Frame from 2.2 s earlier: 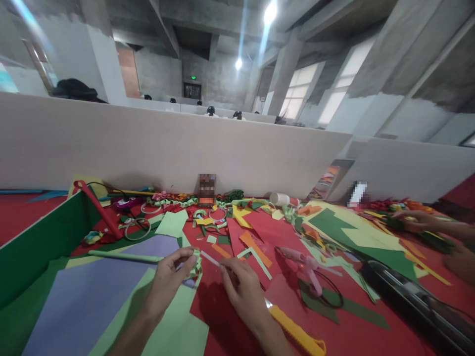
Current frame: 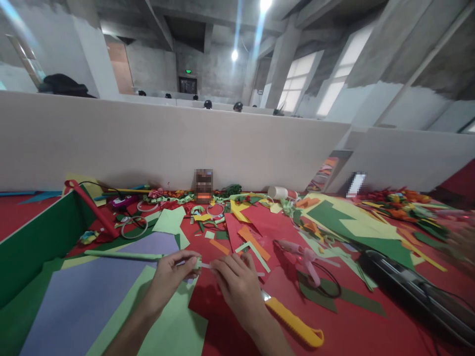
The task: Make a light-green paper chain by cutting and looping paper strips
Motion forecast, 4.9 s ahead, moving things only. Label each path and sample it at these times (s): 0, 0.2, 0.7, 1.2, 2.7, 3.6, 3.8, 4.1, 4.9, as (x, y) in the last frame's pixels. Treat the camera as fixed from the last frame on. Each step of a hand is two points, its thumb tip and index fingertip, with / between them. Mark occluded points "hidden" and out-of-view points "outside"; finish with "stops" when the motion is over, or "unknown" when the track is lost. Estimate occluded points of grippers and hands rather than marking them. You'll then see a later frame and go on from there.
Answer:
translucent glue stick: (207, 265) (208, 263) (218, 254) (207, 262) (207, 263) (203, 262) (205, 257) (204, 261) (211, 253)
left hand: (200, 257)/(200, 256) (202, 260)/(201, 258) (197, 255)/(197, 251) (203, 264)/(199, 259) (200, 260)/(199, 269) (201, 261)/(198, 267) (200, 261)/(198, 266) (196, 259)/(196, 264) (194, 255)/(196, 259)
right hand: (216, 266)/(211, 268) (218, 263)/(214, 267) (228, 259)/(226, 266) (218, 266)/(213, 271) (218, 267)/(213, 270) (215, 268)/(205, 266) (219, 265)/(209, 262) (216, 267)/(206, 264) (226, 256)/(219, 258)

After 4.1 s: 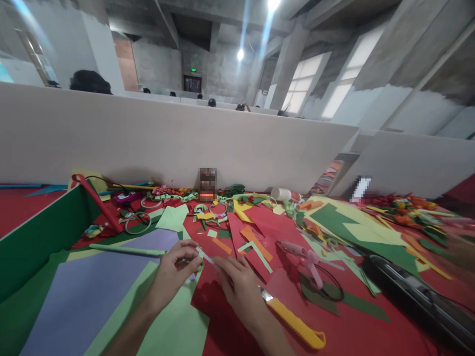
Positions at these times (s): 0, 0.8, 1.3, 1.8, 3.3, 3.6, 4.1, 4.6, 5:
translucent glue stick: (209, 259) (216, 251) (234, 245) (248, 270) stops
left hand: (200, 257)/(200, 262) (198, 253)/(200, 257) (202, 257)/(206, 261) (205, 267)/(210, 256) (204, 262)/(208, 259) (202, 264)/(206, 263) (205, 266)/(208, 260) (207, 266)/(208, 262) (208, 267)/(207, 265)
right hand: (220, 265)/(210, 262) (230, 256)/(223, 257) (240, 249)/(236, 249) (215, 261)/(210, 258) (212, 265)/(208, 257) (209, 270)/(203, 261) (211, 268)/(206, 260) (212, 267)/(208, 262) (212, 269)/(207, 264)

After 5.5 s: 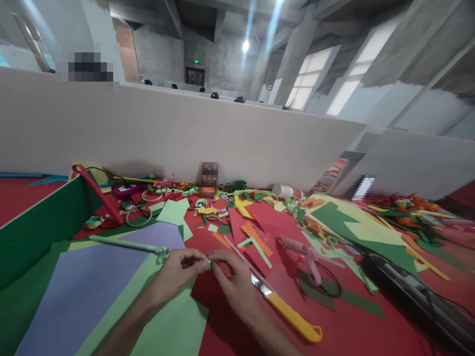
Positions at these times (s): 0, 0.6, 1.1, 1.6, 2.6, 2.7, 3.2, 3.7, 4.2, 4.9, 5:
light-green paper chain: (206, 263) (206, 265) (203, 268) (203, 265) (203, 259) (203, 257) (201, 260) stops
left hand: (210, 262)/(208, 266) (209, 261)/(209, 265) (208, 261)/(207, 267) (207, 259)/(206, 270) (209, 258)/(205, 271) (209, 259)/(206, 271) (207, 258)/(205, 264) (205, 260)/(207, 253) (203, 259)/(206, 256) (192, 247)/(198, 241) (189, 251)/(196, 242)
right hand: (214, 263)/(208, 260) (214, 262)/(208, 262) (213, 264)/(208, 263) (213, 261)/(206, 261) (209, 264)/(204, 254) (209, 263)/(204, 255) (209, 264)/(201, 255) (212, 258)/(207, 254) (211, 259)/(205, 254) (214, 256)/(212, 247) (217, 252)/(215, 243)

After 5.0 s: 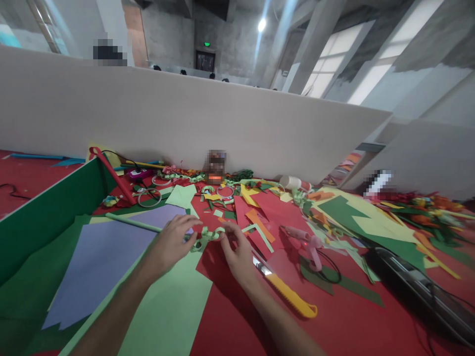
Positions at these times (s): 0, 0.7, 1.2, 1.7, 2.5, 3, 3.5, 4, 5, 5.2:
light-green paper chain: (205, 237) (203, 233) (197, 231) (191, 230) (184, 225) (184, 226) (183, 217) (194, 205) (188, 218) (183, 218)
light-green rolled paper tube: (138, 223) (137, 223) (135, 223) (132, 223) (107, 233) (106, 232) (107, 229) (123, 221) (109, 232) (109, 236)
left hand: (197, 230)/(203, 223) (181, 228)/(187, 227) (178, 227)/(186, 222) (162, 234)/(166, 221) (145, 212)/(145, 210) (143, 211)/(143, 211) (138, 202)/(141, 194) (145, 202)/(146, 194) (142, 207)/(144, 201) (154, 208)/(159, 205)
right hand: (223, 233)/(222, 225) (233, 227)/(227, 232) (211, 249)/(212, 231) (225, 244)/(220, 234) (220, 240)/(214, 240) (221, 244)/(214, 242) (221, 244)/(213, 236) (238, 234)/(232, 219) (227, 238)/(223, 220) (225, 239)/(218, 228)

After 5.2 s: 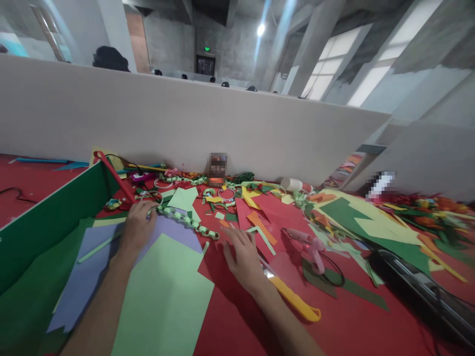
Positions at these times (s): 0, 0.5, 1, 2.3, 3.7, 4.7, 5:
light-green paper chain: (186, 221) (188, 223) (181, 211) stops
yellow utility knife: (292, 297) (274, 279) (281, 282) (214, 251) (212, 252) (218, 264) (219, 265)
large light-green paper sheet: (164, 299) (169, 298) (198, 281) (192, 283) (190, 285) stops
left hand: (157, 211)/(162, 207) (185, 256)/(186, 249) (212, 222)/(212, 227) (200, 237)/(207, 229) (199, 245)/(211, 236) (200, 245)/(210, 241) (200, 245)/(211, 241)
right hand: (227, 241)/(220, 231) (275, 269)/(270, 267) (285, 291)/(282, 288) (231, 285)/(214, 251) (228, 285)/(213, 254) (228, 285)/(213, 260) (228, 287)/(213, 262)

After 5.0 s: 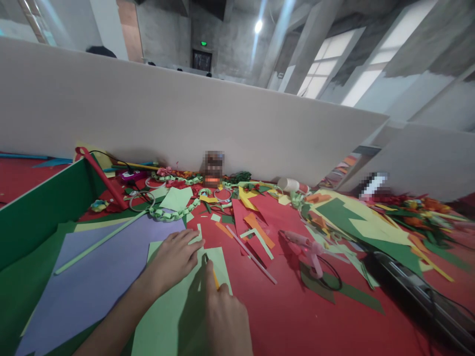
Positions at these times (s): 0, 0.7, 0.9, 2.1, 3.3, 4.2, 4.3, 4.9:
yellow utility knife: (215, 275) (250, 290) (252, 290) (199, 296) hidden hidden hidden hidden
large light-green paper sheet: (180, 302) (190, 296) (165, 304) (137, 297) stops
left hand: (194, 250)/(206, 246) (192, 239)/(187, 240) (195, 245)/(188, 250) (204, 250)/(210, 231) (206, 269)/(209, 232) unknown
right hand: (224, 297)/(207, 269) (255, 300)/(246, 290) (260, 301)/(250, 296) (216, 306)/(209, 298) unknown

